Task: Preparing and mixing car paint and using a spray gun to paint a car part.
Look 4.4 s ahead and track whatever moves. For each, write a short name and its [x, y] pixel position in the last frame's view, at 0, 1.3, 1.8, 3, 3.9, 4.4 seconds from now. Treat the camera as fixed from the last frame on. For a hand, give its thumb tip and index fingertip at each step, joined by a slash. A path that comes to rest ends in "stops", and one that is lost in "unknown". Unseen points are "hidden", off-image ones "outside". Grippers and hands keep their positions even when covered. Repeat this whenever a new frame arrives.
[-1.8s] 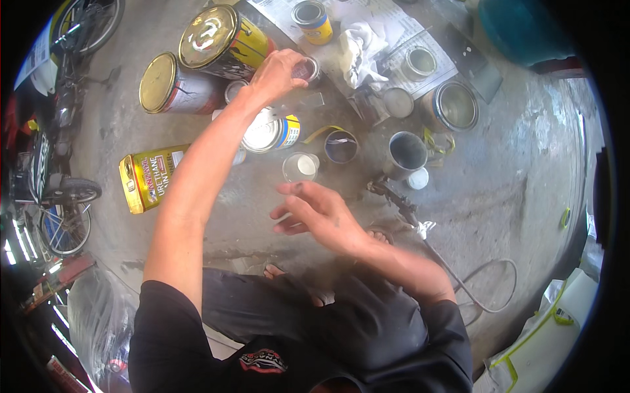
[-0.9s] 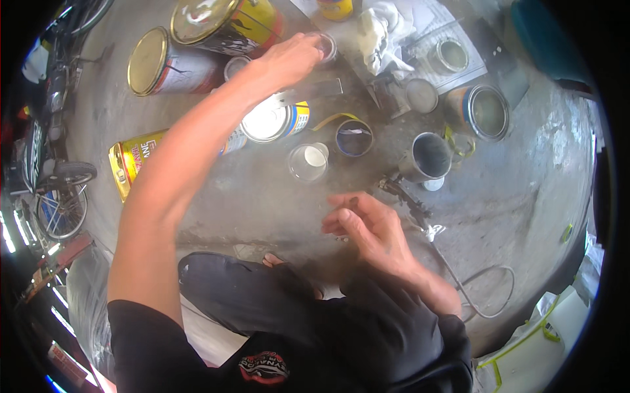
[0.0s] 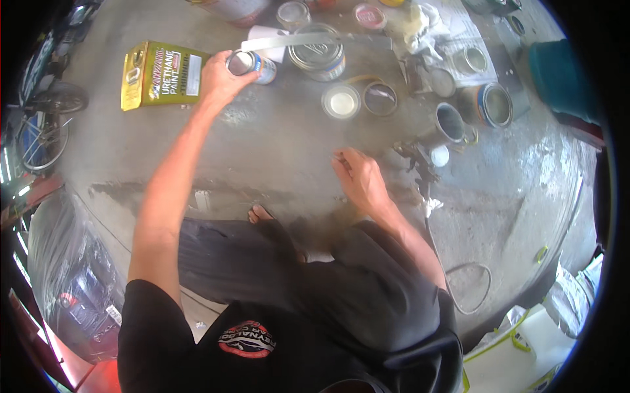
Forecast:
small tin with blue and yellow label: [252, 67] [311, 150] [312, 152] [292, 129] [295, 125] [302, 125]
small round tin lid: [241, 63] [310, 150] [310, 151] [285, 130] [292, 126] [296, 126]
long flat metal stirring stick: [315, 38] [315, 38] [315, 38] [315, 39] [397, 138] [388, 150]
left hand: [258, 75]/[231, 53] [306, 166]/[304, 126] [296, 167]/[298, 130] [288, 145]/[281, 107] [297, 144]/[292, 106] [302, 143]/[292, 107]
right hand: [336, 163]/[340, 156] [307, 169]/[318, 126] [303, 169]/[312, 130] [366, 34]/[357, 43] [362, 124]/[374, 134] [332, 133]/[343, 128]

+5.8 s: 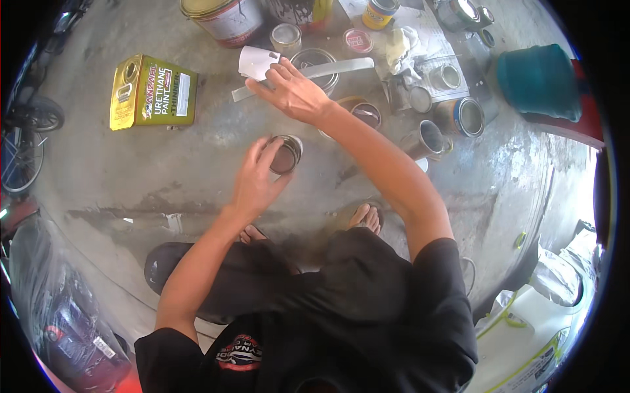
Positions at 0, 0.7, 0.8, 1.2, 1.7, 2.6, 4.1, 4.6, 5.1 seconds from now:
small tin with blue and yellow label: [286, 154] [286, 154] [291, 161] [360, 156] [366, 126] [362, 123] [360, 122] [360, 122] [377, 142]
small round tin lid: [282, 158] [242, 185] [244, 185] [262, 191] [262, 188] [262, 188] hidden [262, 186] [282, 178]
left hand: [290, 175]/[279, 141] [254, 197]/[236, 167] [256, 195]/[239, 165] [266, 207]/[257, 174] stops
right hand: [272, 94]/[248, 81] [281, 173]/[291, 132] [287, 178]/[296, 137] [353, 177]/[368, 131] [366, 149]/[377, 104] [371, 145]/[369, 102] [366, 146]/[367, 101] [367, 146]/[368, 102] [359, 161]/[388, 123]

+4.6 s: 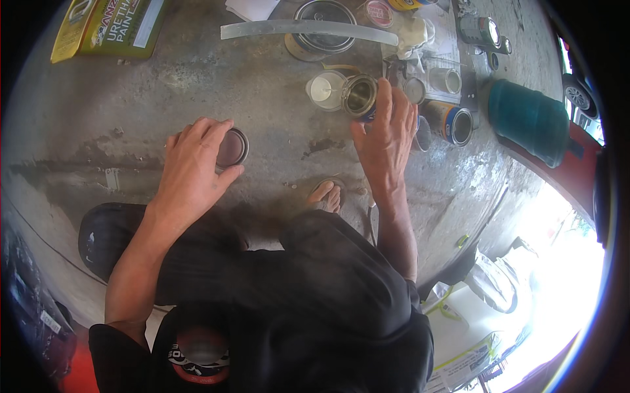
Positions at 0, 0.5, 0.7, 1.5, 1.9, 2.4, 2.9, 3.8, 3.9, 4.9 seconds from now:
small tin with blue and yellow label: [362, 98] [378, 126] [321, 139] [251, 108] [195, 40] [202, 12] stops
small round tin lid: [231, 147] [267, 146] [299, 143] [244, 109] [180, 37] [193, 6] stops
long flat metal stirring stick: [310, 28] [310, 28] [310, 28] [310, 28] [310, 28] [322, 22] [367, 100] [371, 104] [371, 100] [338, 95]
gold rectangular urethane thinner can: [109, 28] [109, 28] [109, 28] [109, 28] [109, 28] [109, 28] [109, 28] [114, 21] [106, 23] [87, 139]
left hand: [231, 170]/[228, 125] [272, 172]/[265, 117] [302, 171]/[296, 126] [248, 124]/[240, 107] [198, 52]/[177, 39] [206, 22]/[181, 2] [163, 113]/[147, 86] [116, 23]/[77, 30] [104, 26]/[71, 36] [111, 156]/[48, 99]
right hand: [360, 125]/[384, 81] [353, 141]/[398, 112] [301, 159]/[341, 119] [247, 136]/[276, 94] [299, 71]/[303, 59] [324, 37]/[330, 27] [359, 101]/[359, 90] [362, 106]/[365, 101] [363, 104]/[365, 101] [329, 88]/[333, 103]

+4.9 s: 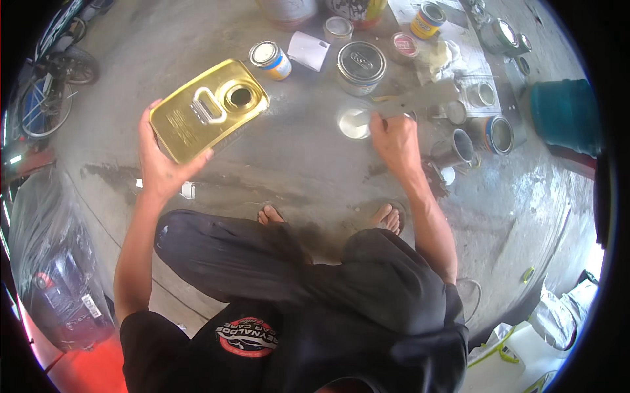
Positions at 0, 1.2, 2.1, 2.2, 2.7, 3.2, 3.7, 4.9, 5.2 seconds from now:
long flat metal stirring stick: [384, 122] [387, 111] [405, 118] [404, 118] [392, 116] [382, 117] [374, 117] [368, 114] [367, 113]
gold rectangular urethane thinner can: [209, 110] [267, 120] [249, 118] [252, 120] [269, 131] [270, 127] [270, 126] [265, 126] [263, 126]
left hand: [207, 151]/[162, 101] [277, 164]/[316, 99] [251, 165]/[198, 105] [251, 166]/[201, 107] [276, 169]/[264, 104] [286, 169]/[298, 103] [286, 168]/[308, 103] [293, 165]/[319, 103] [289, 164]/[313, 101]
right hand: [374, 115]/[381, 129] [361, 129]/[365, 137] [376, 128]/[378, 135] [377, 128]/[379, 135] [359, 129]/[366, 141] [359, 132]/[362, 134] [356, 132]/[360, 136] [351, 132]/[357, 138] [349, 132]/[355, 137]

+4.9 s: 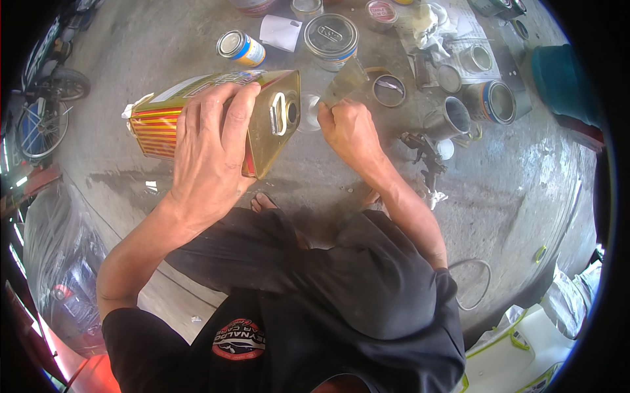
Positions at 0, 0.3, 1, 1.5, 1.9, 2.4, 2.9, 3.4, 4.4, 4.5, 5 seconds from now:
long flat metal stirring stick: [341, 86] [339, 86] [376, 80] [387, 77] [361, 76] [366, 77] [362, 81] [372, 83] [362, 91] stops
gold rectangular urethane thinner can: [219, 118] [217, 118] [177, 90] [183, 70] stops
left hand: [254, 151]/[260, 85] [251, 151]/[254, 84] [171, 99]/[144, 104] [181, 74]/[154, 88] [174, 104]/[173, 119] [331, 88]/[330, 95] [329, 89]/[328, 94] [324, 92]/[323, 94] stops
right hand: [322, 108]/[331, 114] [321, 109]/[330, 113] [355, 88]/[358, 91] [365, 84]/[369, 80] [349, 83]/[352, 83] [351, 87]/[357, 86] [354, 92]/[355, 88] [357, 88]/[355, 84] [346, 97]/[346, 93] stops

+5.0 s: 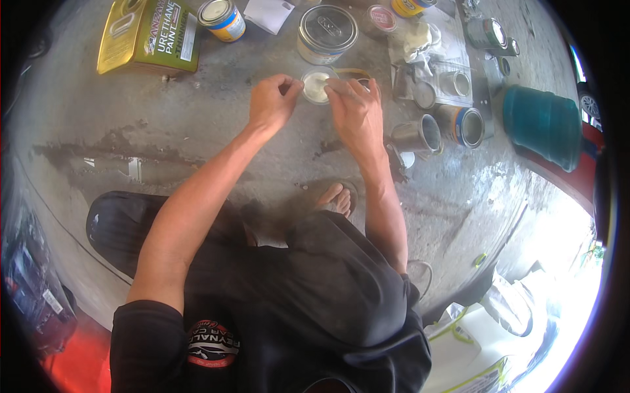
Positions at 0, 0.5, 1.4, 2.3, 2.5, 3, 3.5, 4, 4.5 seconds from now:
long flat metal stirring stick: [346, 88] [350, 93] [428, 138] [330, 22] [324, 25] [317, 23] [341, 26] stops
spray gun with metal cup: [412, 143] [412, 143] [412, 143] [412, 143] [412, 143] [412, 143] [412, 143] [381, 150] [399, 180]
left hand: [302, 84]/[297, 86] [302, 84]/[296, 87] [131, 150]/[122, 128] [104, 203]/[90, 194] [101, 199]/[89, 190] [90, 193]/[82, 186] [103, 182]/[89, 172] [133, 161]/[118, 143] [136, 152]/[121, 136]
right hand: [330, 94]/[329, 86] [334, 95]/[334, 88] [419, 141]/[412, 127] [329, 19]/[313, 18] [321, 19]/[301, 16] [316, 17]/[288, 10] [408, 148]/[429, 137] [358, 175]/[364, 164] [370, 195]/[381, 181]

